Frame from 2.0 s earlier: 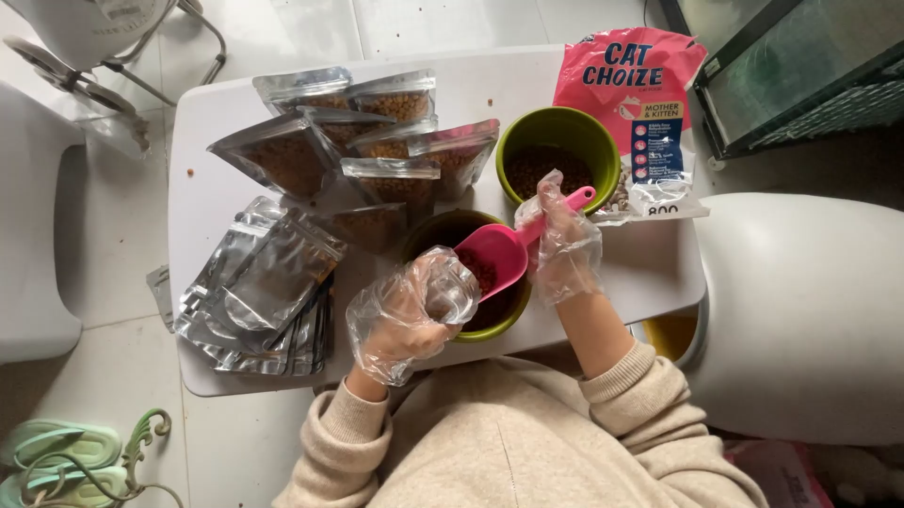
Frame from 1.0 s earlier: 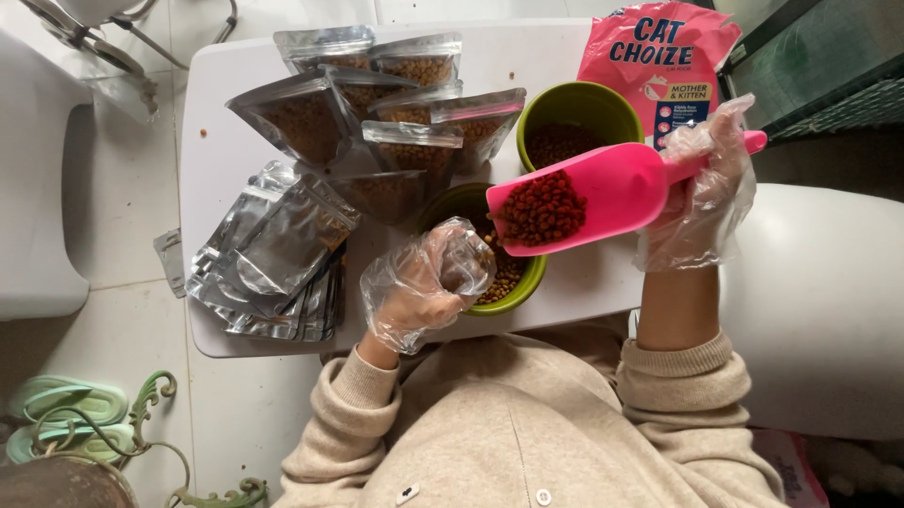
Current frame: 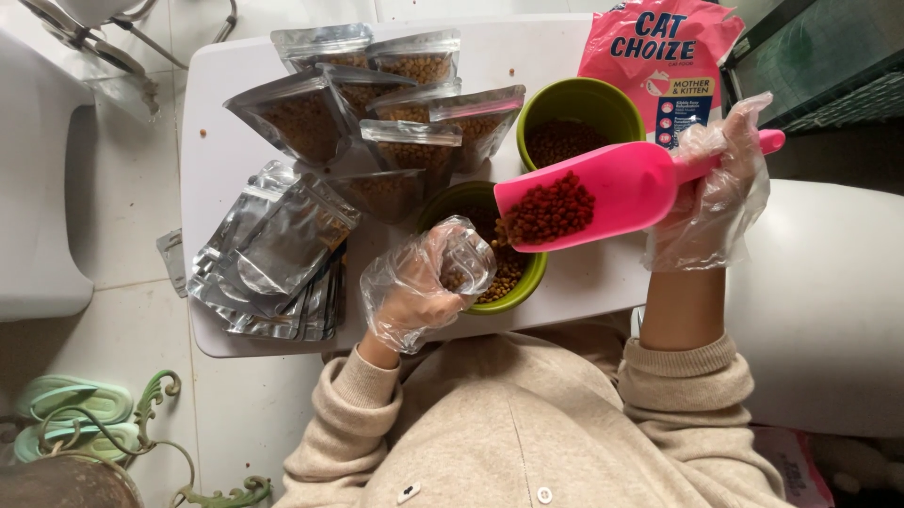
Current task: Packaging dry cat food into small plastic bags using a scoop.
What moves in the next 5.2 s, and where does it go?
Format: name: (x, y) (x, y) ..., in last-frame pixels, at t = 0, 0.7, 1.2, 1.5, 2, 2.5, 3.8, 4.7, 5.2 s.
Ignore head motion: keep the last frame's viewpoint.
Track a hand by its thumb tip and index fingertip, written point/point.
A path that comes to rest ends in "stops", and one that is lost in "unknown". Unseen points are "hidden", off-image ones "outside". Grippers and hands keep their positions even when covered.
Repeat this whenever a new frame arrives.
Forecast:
pink plastic scoop: (624, 186) (529, 215) (535, 246) (543, 250) (521, 236) (528, 235) (524, 249) (523, 233) (528, 242)
clear and silver zip pouch: (462, 264) (460, 263) (462, 273) (460, 282) (457, 278) (455, 272) (462, 276) stops
right hand: (747, 105)/(733, 110) (520, 175)/(514, 184) (553, 232)/(563, 224) (526, 217)/(521, 222) (502, 233)/(488, 241) (519, 187)/(514, 200) (517, 206)/(524, 213) (522, 206)/(518, 222) (518, 218)/(526, 233)

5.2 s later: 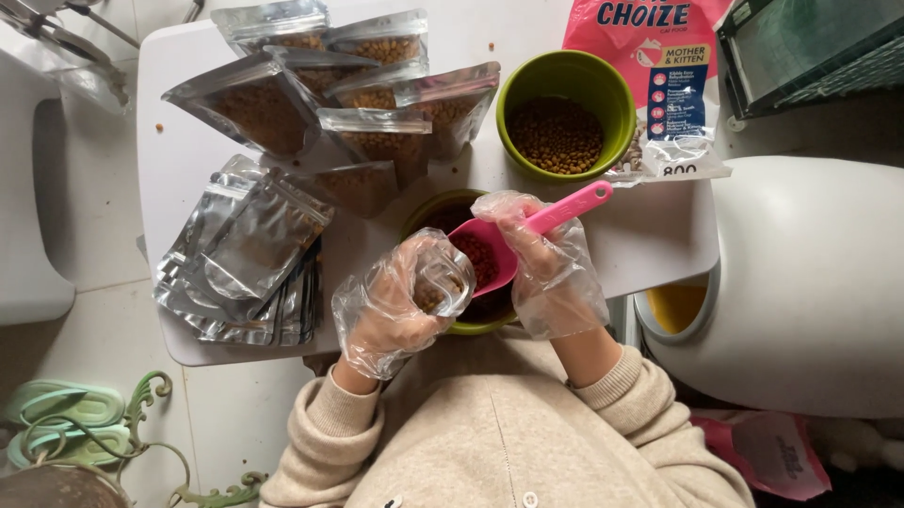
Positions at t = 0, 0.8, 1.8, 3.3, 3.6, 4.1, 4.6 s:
pink plastic scoop: (508, 243) (514, 248) (522, 238) (657, 221) (653, 221) (624, 223) (600, 228)
left hand: (458, 306)/(451, 242) (458, 315)/(447, 244) (450, 308)/(444, 244) (465, 282)/(455, 260) (459, 291)/(441, 237) (459, 291)/(441, 234) (461, 291)/(447, 239)
right hand: (497, 217)/(506, 232) (552, 185)/(537, 227) (627, 170)/(613, 206) outside/(808, 235) outside/(806, 233) (895, 166)/(779, 231) (860, 186)/(746, 248)

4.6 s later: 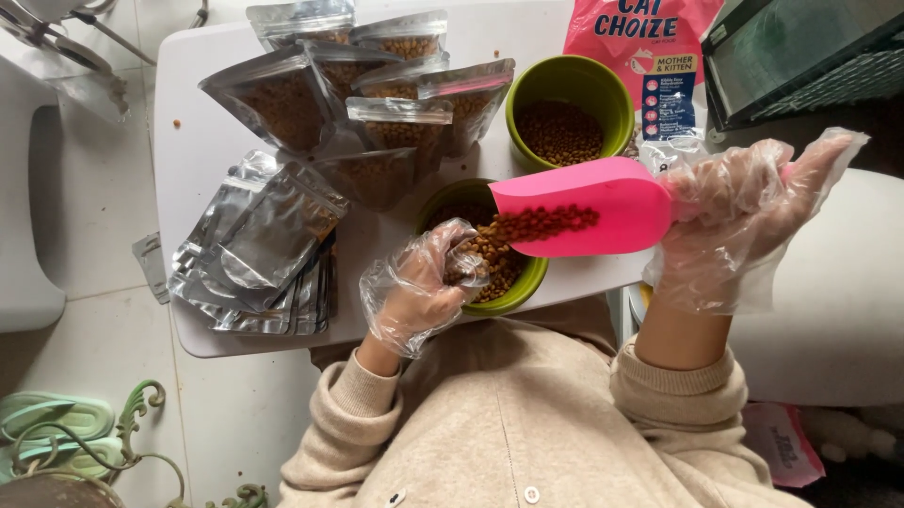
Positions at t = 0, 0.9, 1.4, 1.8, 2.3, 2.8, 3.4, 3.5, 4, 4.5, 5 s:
pink plastic scoop: (619, 205) (542, 229) (547, 225) (546, 222) (542, 220) (548, 225) (553, 233) (547, 236) (549, 226) (554, 237) (554, 237)
clear and silver zip pouch: (460, 264) (462, 264) (416, 266) (407, 256) (405, 251) (451, 237) (467, 244) (469, 246) (472, 220) (502, 195) (537, 176)
left hand: (480, 276)/(466, 226) (485, 279)/(490, 261) (477, 267)/(468, 260) (482, 255)/(477, 242) (462, 261)/(463, 240) (500, 245)/(482, 241) (499, 252)/(495, 219) (504, 251)/(495, 219) (551, 182)/(520, 126) (586, 183)/(540, 125) (553, 266)/(505, 255)
right hand: (852, 153)/(755, 213) (641, 158)/(623, 202) (650, 150)/(633, 196) (643, 146)/(628, 191) (635, 142)/(621, 185) (642, 139)/(621, 168) (653, 146)/(612, 176) (640, 151)/(599, 181) (650, 132)/(649, 119) (494, 244)/(514, 222) (564, 193)/(545, 216)

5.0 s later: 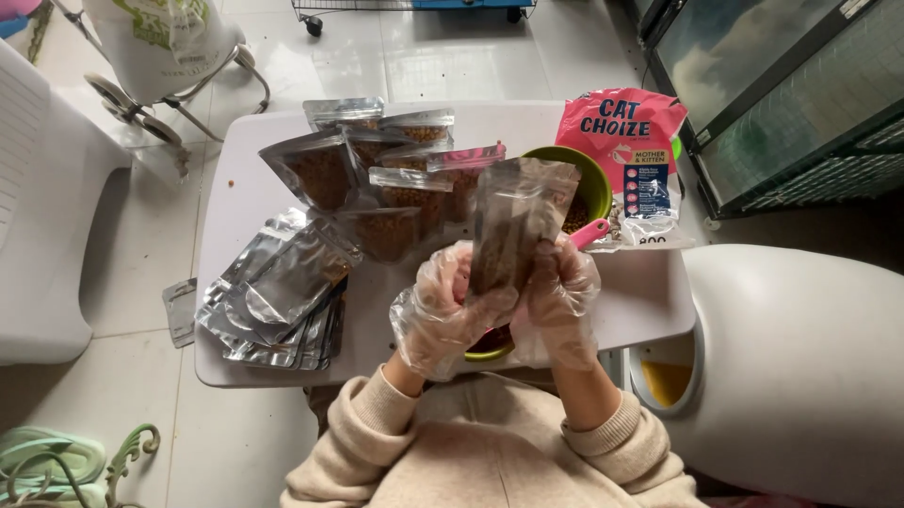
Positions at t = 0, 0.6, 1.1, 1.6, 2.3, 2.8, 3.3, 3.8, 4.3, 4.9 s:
clear and silver zip pouch: (514, 226) (496, 220) (481, 234) (500, 236) (490, 223) (475, 249) (487, 257) (486, 253) (487, 246) (486, 244)
left hand: (520, 294)/(483, 285) (495, 259)/(479, 231) (501, 293)/(486, 266) (500, 284)/(490, 263) (490, 277)/(489, 277) (493, 278)/(479, 275) (492, 283)/(480, 281) (473, 273)/(460, 271) (490, 267)/(477, 269) (491, 265)/(481, 283)
right hand: (541, 245)/(525, 263) (482, 259)/(487, 266) (510, 266)/(513, 295) (532, 253)/(522, 289) (503, 254)/(507, 287) (471, 275)/(486, 295) (484, 274)/(483, 286) (475, 267)/(482, 280) stops

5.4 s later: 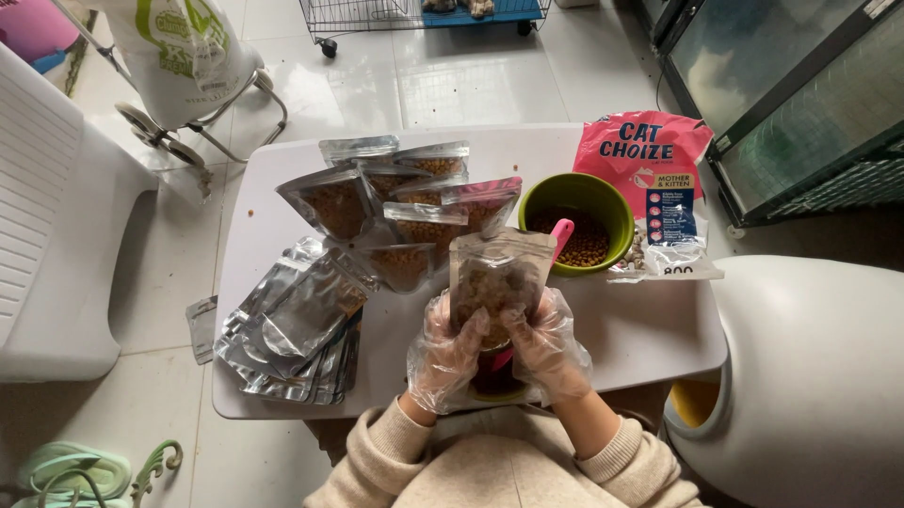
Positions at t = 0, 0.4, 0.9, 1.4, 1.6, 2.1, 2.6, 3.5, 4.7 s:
clear and silver zip pouch: (497, 285) (497, 297) (529, 308) (487, 283) (524, 263) (503, 256) (517, 271) (518, 281) (503, 270)
left hand: (483, 323)/(475, 302) (463, 314)/(455, 282) (503, 332)/(499, 301) (457, 294)/(463, 300) (514, 323)/(495, 292) (514, 321)/(495, 295) (494, 318)/(474, 288) (498, 310)/(491, 307) (458, 291)/(476, 281)
right hand: (480, 300)/(489, 306) (497, 312)/(483, 316) (482, 316)/(483, 316) (469, 324)/(485, 322) (513, 292)/(515, 305) (560, 279)/(544, 284) (483, 303)/(499, 285) (503, 300)/(508, 297) (519, 302)/(521, 318)

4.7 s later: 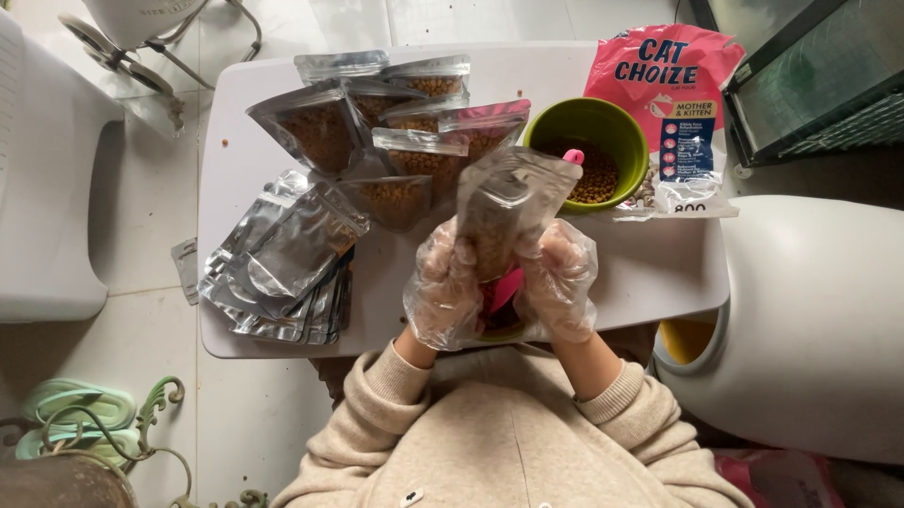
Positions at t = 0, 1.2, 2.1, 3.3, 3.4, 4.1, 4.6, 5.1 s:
clear and silver zip pouch: (508, 209) (501, 216) (487, 236) (495, 238) (495, 235) (493, 221) (489, 218) (524, 218)
left hand: (459, 232)/(478, 221) (463, 234)/(460, 220) (469, 275)/(452, 250) (458, 272)/(443, 240) (462, 272)/(444, 236) (479, 272)/(446, 228) (475, 258)/(444, 232) (481, 233)/(485, 238)
right hand: (525, 244)/(526, 261) (459, 266)/(479, 251) (479, 272)/(490, 258) (515, 264)/(471, 226) (506, 271)/(473, 228) (443, 297)/(466, 237) (518, 245)/(477, 245) (497, 224)/(500, 241)

